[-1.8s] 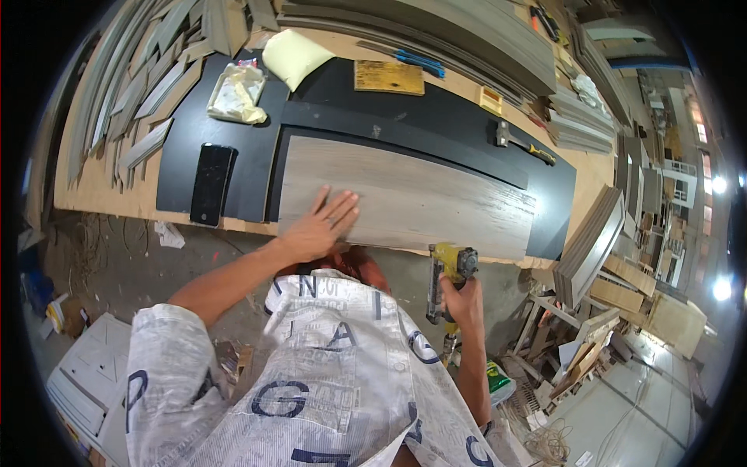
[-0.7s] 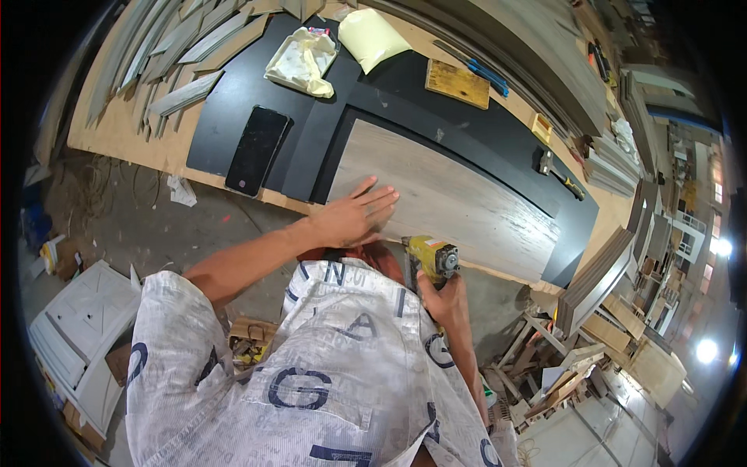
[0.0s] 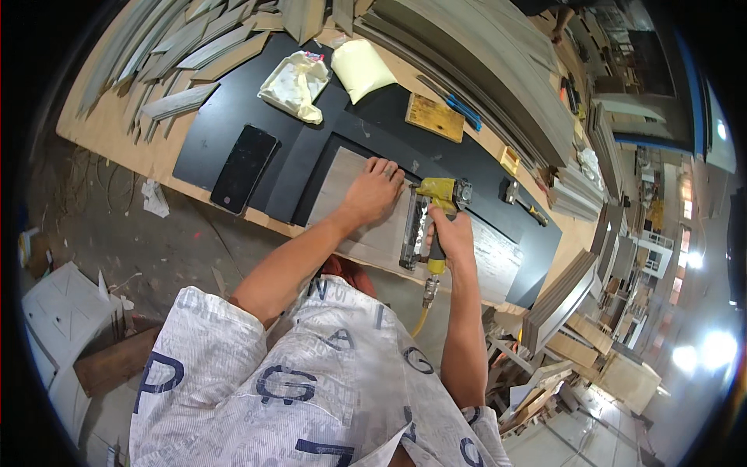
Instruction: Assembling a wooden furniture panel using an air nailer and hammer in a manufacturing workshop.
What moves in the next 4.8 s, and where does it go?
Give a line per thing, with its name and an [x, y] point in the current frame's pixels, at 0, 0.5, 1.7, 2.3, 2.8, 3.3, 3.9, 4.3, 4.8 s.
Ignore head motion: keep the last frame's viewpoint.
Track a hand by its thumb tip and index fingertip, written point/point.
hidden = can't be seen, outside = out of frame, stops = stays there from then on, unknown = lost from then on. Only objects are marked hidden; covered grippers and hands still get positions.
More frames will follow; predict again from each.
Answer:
yellow air nailer: [435, 210] [436, 207] [535, 244] [548, 258] [520, 267] [522, 297] [505, 341] [511, 333] [508, 334]
left hand: [401, 187]/[399, 175] [403, 188]/[398, 177] [435, 296]/[443, 224] [485, 371]/[528, 293] [505, 380]/[552, 308] [541, 308]/[542, 294] [485, 147]/[486, 142] [492, 150]/[487, 147] [492, 148]/[490, 146]
right hand: [431, 207]/[431, 216] [432, 203]/[433, 212] [553, 255]/[535, 225] [557, 249]/[551, 247] [508, 253]/[505, 250] [535, 298]/[534, 304] [516, 348]/[509, 352] [522, 341]/[517, 345] [519, 345]/[513, 349]

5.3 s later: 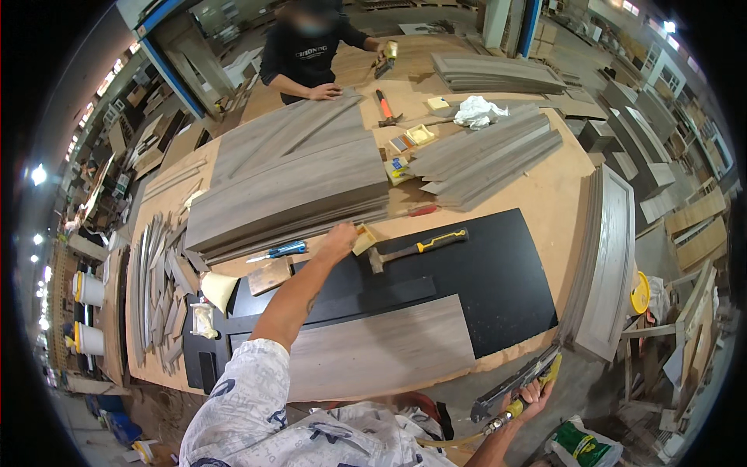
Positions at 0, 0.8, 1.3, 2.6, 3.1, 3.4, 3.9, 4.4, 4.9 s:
yellow air nailer: [522, 381] [514, 381] [502, 350] [476, 374] [475, 344] [358, 342] [258, 348] [242, 344] [244, 342]
copper-colored nail strip: hidden [350, 219] [458, 313] [484, 358] [489, 300] hidden hidden hidden hidden
left hand: [351, 237]/[351, 233] [349, 229]/[347, 223] [442, 341]/[436, 331] [478, 390]/[442, 370] [233, 346]/[278, 324] [255, 327]/[296, 311] [254, 362]/[235, 351] [259, 364]/[243, 356] [260, 364]/[244, 356]
right hand: [555, 382]/[541, 390] [553, 383]/[534, 397] [541, 352]/[514, 373] [524, 375]/[484, 367] [520, 355]/[477, 382] [389, 360]/[365, 371] [257, 356]/[266, 355] [240, 346]/[246, 349] [242, 348]/[249, 346]

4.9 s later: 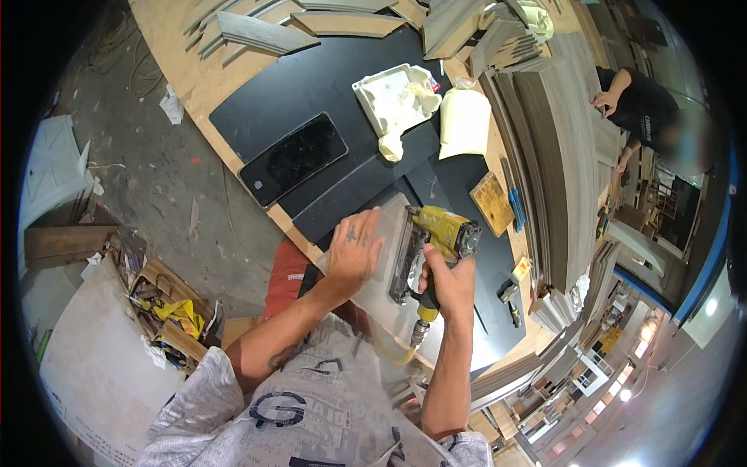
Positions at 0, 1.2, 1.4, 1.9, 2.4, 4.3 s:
yellow air nailer: [434, 243] [434, 242] [435, 241] [430, 241] [425, 240] [425, 298]
left hand: [380, 240]/[375, 208] [381, 241]/[376, 210] [382, 242]/[377, 209] [381, 242]/[377, 209] [382, 241]/[377, 209] [318, 238]/[318, 216]
right hand: [426, 247]/[428, 250] [428, 246]/[430, 255] [428, 246]/[430, 255] [422, 248]/[424, 256] [419, 247]/[420, 256] [419, 309]/[419, 308]

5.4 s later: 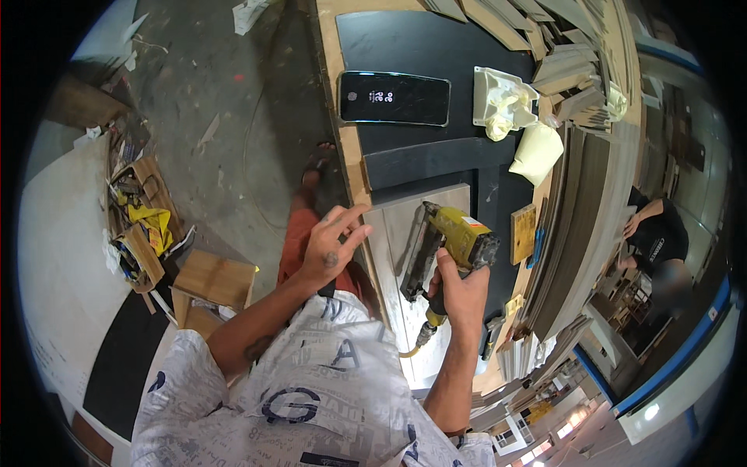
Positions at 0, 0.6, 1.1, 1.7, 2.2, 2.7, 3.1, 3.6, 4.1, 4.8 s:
yellow air nailer: [453, 246] [387, 274] [373, 273] [375, 274] [382, 267] [383, 272] [499, 398] [457, 412] [450, 413] [450, 413]
grey wooden door panel: [426, 292] [426, 292] [426, 292] [426, 292] [426, 292] [426, 292] [426, 292] [426, 292] [422, 333] [486, 436]
left hand: [368, 232]/[368, 209] [382, 277]/[366, 236] [370, 269]/[357, 235] [371, 268]/[362, 236] [371, 269]/[361, 238] [364, 266]/[355, 232] [362, 219]/[370, 189] [343, 144]/[344, 121] [356, 168]/[348, 159] [501, 449]/[533, 397]
right hand: [441, 251]/[441, 255] [404, 279]/[406, 277] [398, 275]/[401, 273] [398, 278]/[400, 277] [407, 264]/[408, 270] [396, 266]/[400, 273] [419, 333]/[432, 314] [432, 374]/[436, 377] [425, 367]/[415, 364] [445, 419]/[438, 409]

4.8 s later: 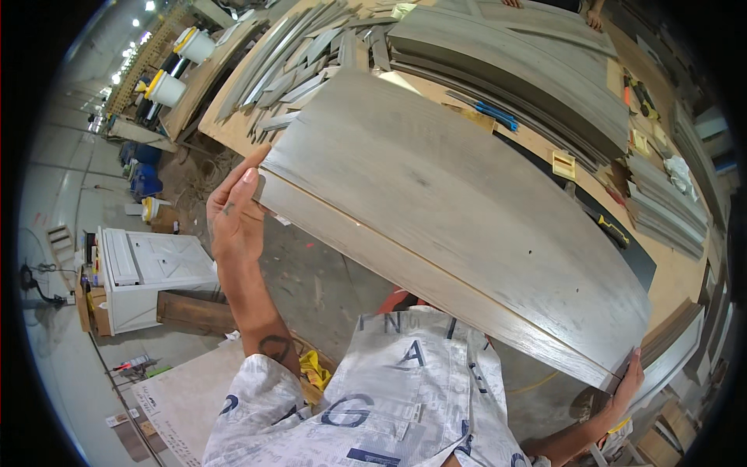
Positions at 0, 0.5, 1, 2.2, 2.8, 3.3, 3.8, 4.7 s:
grey wooden door panel: [461, 222] [454, 228] [470, 254] [495, 220] [472, 244] [472, 244] [477, 239] [478, 236]
left hand: [247, 168]/[260, 148] [272, 171]/[283, 159] [325, 174]/[331, 178] [387, 174]/[371, 161] [360, 217]/[351, 208] unknown
right hand: [638, 349]/[626, 347] [616, 351]/[606, 353] [597, 333]/[588, 345] [614, 286]/[624, 289] [562, 323]/[582, 323] [558, 322]/[576, 322] [561, 319]/[575, 325] [562, 325]/[569, 342]

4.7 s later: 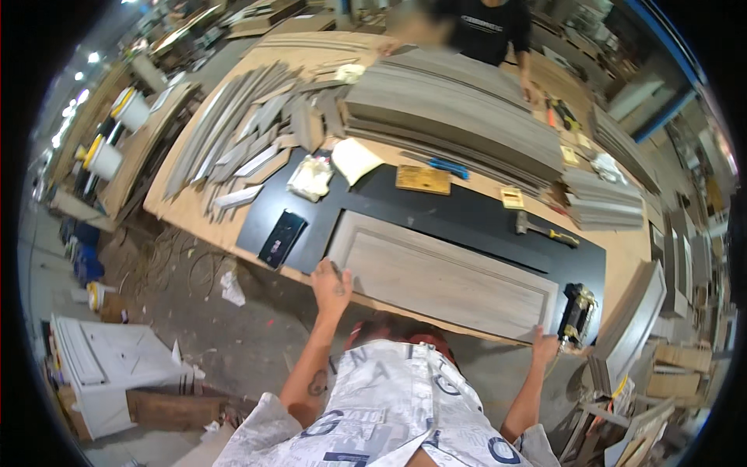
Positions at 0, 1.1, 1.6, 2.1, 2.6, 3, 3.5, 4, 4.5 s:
grey wooden door panel: [441, 280] [428, 295] [429, 296] [423, 296] [434, 299] [446, 296] stops
hammer with yellow and black handle: [544, 231] [544, 231] [544, 231] [537, 231] [532, 274] [497, 345] [456, 347] [436, 340] [433, 335]
yellow-brown wooden block: [423, 180] [423, 180] [423, 180] [423, 180] [423, 180] [414, 185] [392, 284] [384, 275] [389, 276]
left hand: [347, 274]/[329, 259] [329, 275]/[314, 269] [323, 284]/[307, 284] [333, 293]/[310, 288] [358, 240]/[341, 230] [423, 193]/[426, 171] [398, 307]/[411, 282] [392, 300]/[403, 270] [378, 279]/[372, 251]
right hand: [537, 328]/[548, 338] [529, 335]/[541, 343] [538, 295]/[546, 293] [523, 235]/[522, 221] [519, 277]/[519, 267] [492, 349]/[499, 340] [453, 358]/[460, 354] [437, 348]/[445, 340] [446, 323]/[442, 326]

